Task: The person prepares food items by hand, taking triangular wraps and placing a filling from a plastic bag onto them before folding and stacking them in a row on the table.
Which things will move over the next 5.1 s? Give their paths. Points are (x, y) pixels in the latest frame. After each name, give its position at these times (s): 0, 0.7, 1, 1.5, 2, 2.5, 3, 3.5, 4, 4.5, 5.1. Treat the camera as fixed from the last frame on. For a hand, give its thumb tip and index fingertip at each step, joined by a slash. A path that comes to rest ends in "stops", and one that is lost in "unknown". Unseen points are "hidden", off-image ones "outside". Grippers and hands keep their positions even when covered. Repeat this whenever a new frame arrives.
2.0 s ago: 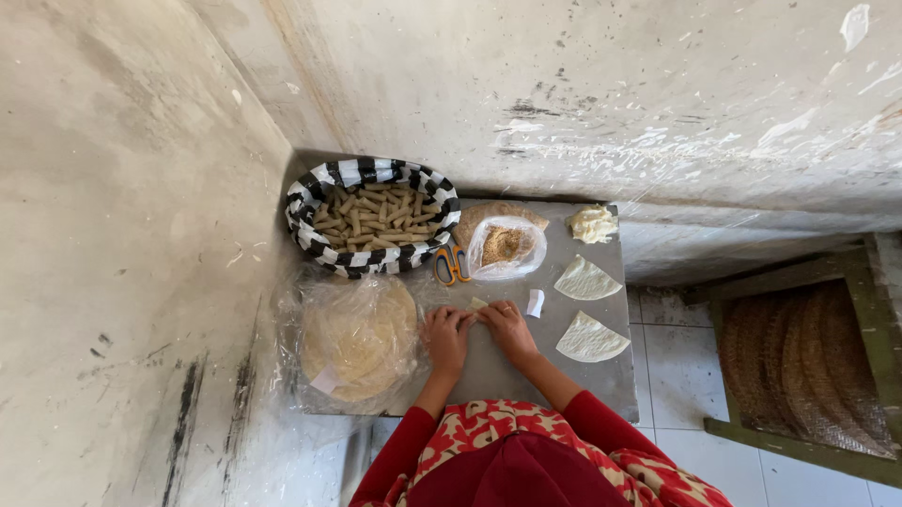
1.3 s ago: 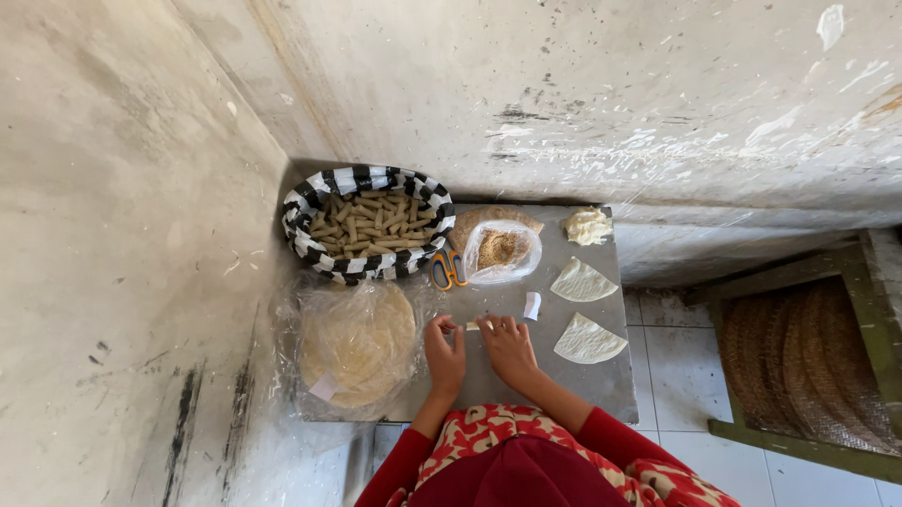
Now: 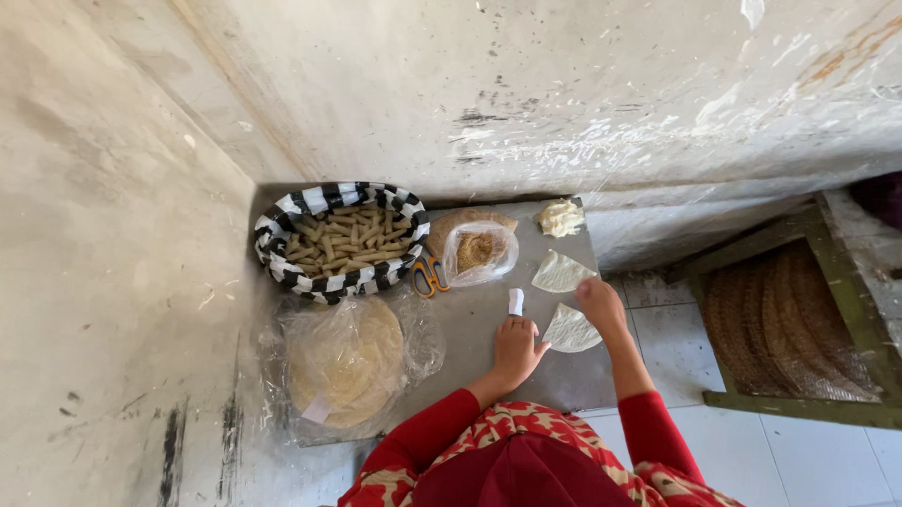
triangular pastry wrap: (569, 331) (542, 342) (464, 341) (466, 345) (482, 317) (479, 316) (474, 314) (468, 314) (482, 313) (471, 311) (470, 313)
small white scoop: (516, 301) (516, 301) (509, 298) (492, 253) (483, 249) (489, 250) (488, 301) (477, 313) (513, 282) stops
left hand: (547, 345)/(534, 332) (514, 345)/(512, 334) (435, 331)/(448, 318) (450, 330)/(446, 323) (462, 313)/(457, 307) (453, 314)/(459, 292) (458, 322)/(444, 296) (457, 326)/(444, 304) (471, 332)/(458, 305) (473, 334)/(459, 307) (465, 329)/(463, 323)
right hand: (576, 288)/(582, 285) (558, 301)/(564, 290) (506, 312)/(507, 296) (501, 251)/(499, 246) (486, 245)/(485, 242) (492, 249)/(490, 245) (500, 300)/(496, 298) (499, 319)/(482, 306) (514, 309)/(519, 298) (483, 320)/(485, 307) (487, 337)/(473, 311)

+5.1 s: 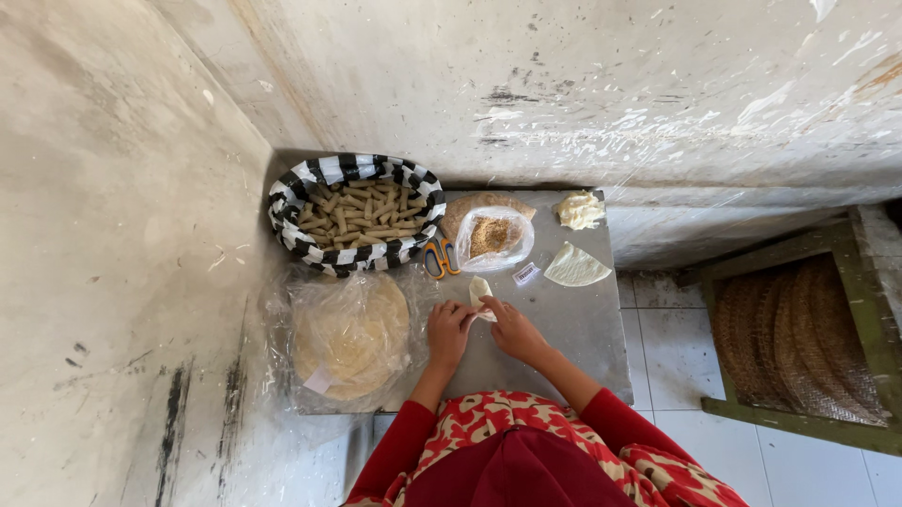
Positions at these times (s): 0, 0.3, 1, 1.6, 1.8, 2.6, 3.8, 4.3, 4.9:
triangular pastry wrap: (482, 300) (478, 295) (479, 294) (476, 294) (477, 293) (482, 303) (484, 304) (492, 301) (333, 178)
triangular pastry wrap: (575, 266) (575, 266) (575, 266) (575, 266) (575, 266) (575, 266) (575, 266) (570, 261) (498, 296)
left hand: (474, 316)/(472, 310) (472, 309)/(470, 306) (474, 312)/(473, 300) (474, 303)/(470, 302) (475, 301)/(470, 299) (477, 309)/(472, 306) (469, 303)/(459, 287) (488, 303)/(484, 293) (334, 180)/(325, 177)
right hand: (496, 326)/(483, 299) (484, 313)/(480, 298) (485, 307)/(486, 302) (486, 299)/(489, 292) (492, 305)/(486, 297) (491, 315)/(488, 310) (507, 312)/(492, 283) (556, 277)/(554, 274) (486, 322)/(482, 309)

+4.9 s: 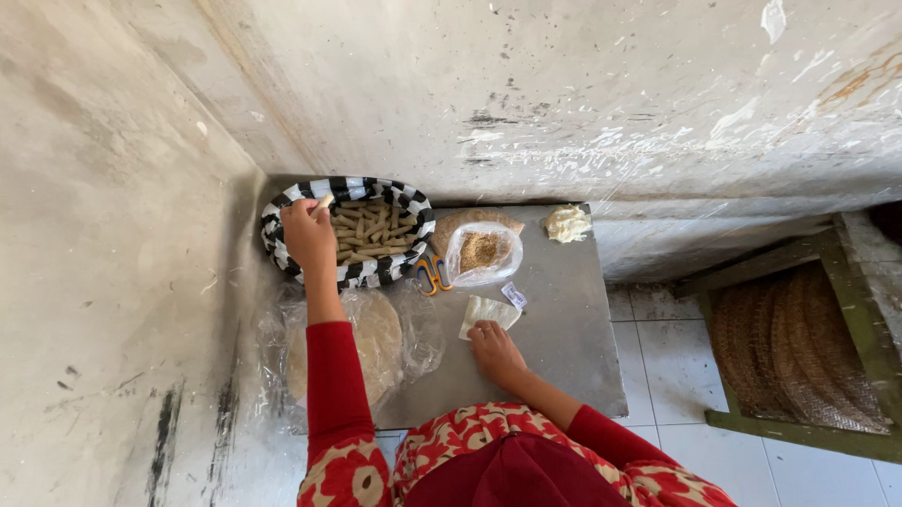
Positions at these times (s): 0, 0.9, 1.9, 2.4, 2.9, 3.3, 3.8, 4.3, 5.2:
small white scoop: (514, 296) (489, 249) (482, 253) (489, 257) (487, 257) (490, 252) (503, 267) (488, 321) (529, 292)
left hand: (324, 206)/(314, 203) (466, 330)/(455, 326) (473, 332)/(464, 302) (457, 322)/(451, 300) (463, 327)/(456, 308) (463, 328)/(456, 313) (462, 331)/(449, 319) (463, 335)/(453, 325) (471, 342)/(460, 323)
right hand: (476, 342)/(472, 329) (497, 248)/(494, 244) (490, 247)/(489, 243) (499, 253)/(497, 248) (494, 252)/(493, 249) (495, 248)/(493, 245) (512, 267)/(510, 263) (501, 323)/(494, 313) (499, 335)/(510, 323)

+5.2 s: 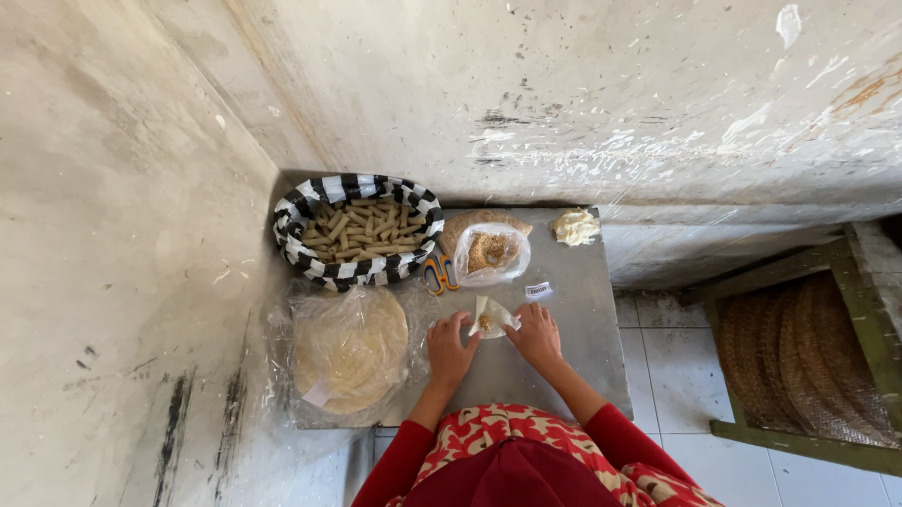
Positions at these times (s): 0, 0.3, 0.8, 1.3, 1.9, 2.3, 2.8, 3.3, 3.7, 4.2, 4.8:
left hand: (478, 334)/(468, 315) (465, 332)/(454, 319) (480, 345)/(467, 323) (469, 335)/(460, 323) (476, 337)/(468, 320) (486, 344)/(482, 327) (487, 343)/(480, 326) (481, 339)/(481, 333) (487, 332)/(479, 329) (488, 326)/(479, 322) (487, 319)/(479, 316)
right hand: (507, 329)/(518, 317) (507, 333)/(516, 322) (502, 330)/(509, 319) (504, 329)/(506, 327) (510, 333)/(516, 330) (504, 339)/(510, 325) (496, 346)/(494, 334) (491, 359)/(493, 331) (497, 333)/(498, 329) (505, 333)/(498, 321) (497, 322)/(503, 318)

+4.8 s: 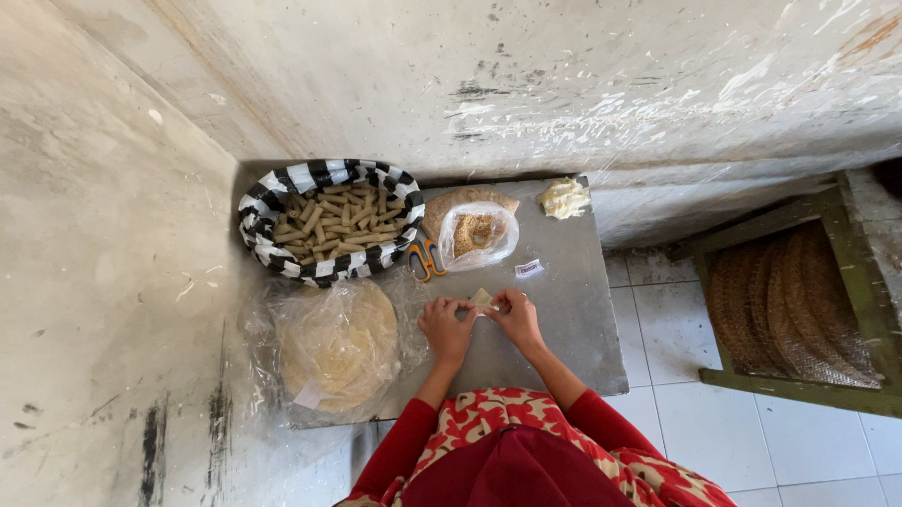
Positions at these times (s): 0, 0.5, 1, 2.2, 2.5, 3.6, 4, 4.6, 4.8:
triangular pastry wrap: (481, 303) (480, 303) (480, 322) (465, 348) (417, 268) hidden hidden hidden hidden
clear plastic cover with white label: (337, 344) (337, 344) (337, 344) (337, 344) (337, 344) (335, 338) (319, 333) (243, 356) (229, 349)
left hand: (476, 310)/(468, 309) (476, 309)/(471, 305) (478, 323)/(470, 321) (430, 343)/(422, 338) (371, 378)/(359, 379) (330, 352)/(332, 362) (305, 359)/(313, 348) (252, 410)/(256, 409) (244, 409)/(231, 393)
right hand: (487, 312)/(493, 307) (490, 310)/(488, 305) (489, 330)/(487, 323) (477, 345)/(472, 339) (431, 263)/(422, 262) (353, 349)/(344, 325) (357, 316)/(342, 305) (364, 329)/(357, 319) (351, 381)/(327, 352)

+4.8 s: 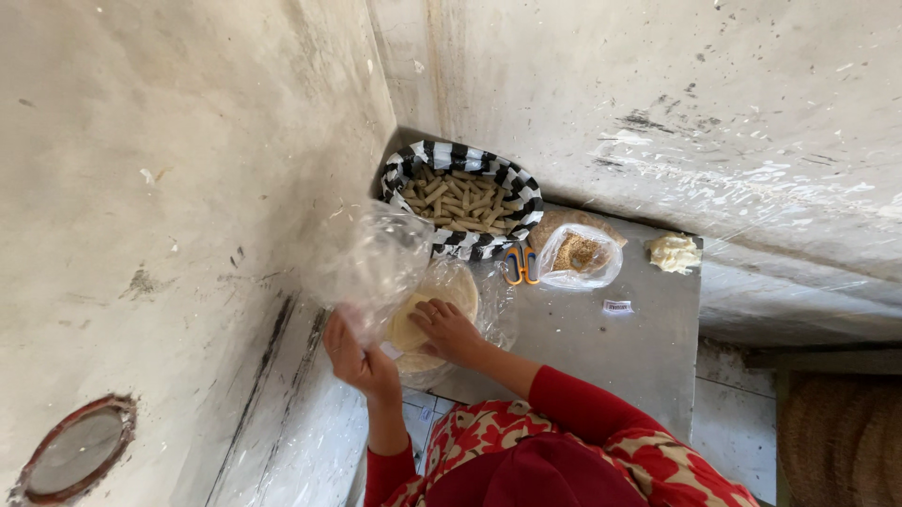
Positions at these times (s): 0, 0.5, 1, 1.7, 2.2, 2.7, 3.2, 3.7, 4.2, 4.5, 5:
clear plastic cover with white label: (374, 270) (402, 292) (362, 320) (363, 335) (356, 332) (353, 340) (408, 326) (376, 346) (442, 328) stops
stack of triangular pastry wraps: (411, 324) (422, 319) (411, 295) (407, 300) (435, 280) (398, 306) (473, 304) (547, 345) (547, 350) (532, 351) (573, 333)
left hand: (359, 327)/(358, 308) (392, 342)/(374, 318) (372, 339)/(352, 332) (371, 347)/(357, 341) (369, 344)/(351, 336) (368, 347)/(346, 338) (398, 352)/(364, 330) (378, 368)/(332, 352) (523, 349)/(554, 357) (526, 347)/(537, 341) (546, 317)/(573, 314)
right hand: (423, 348)/(413, 313) (426, 309)/(428, 306) (424, 307)/(420, 291) (405, 327)/(400, 304) (450, 286)/(453, 276) (407, 334)/(393, 313) (492, 304)/(486, 297) (569, 344)/(554, 337) (553, 370)/(555, 352) (608, 343)/(609, 327) (567, 342)/(567, 325)

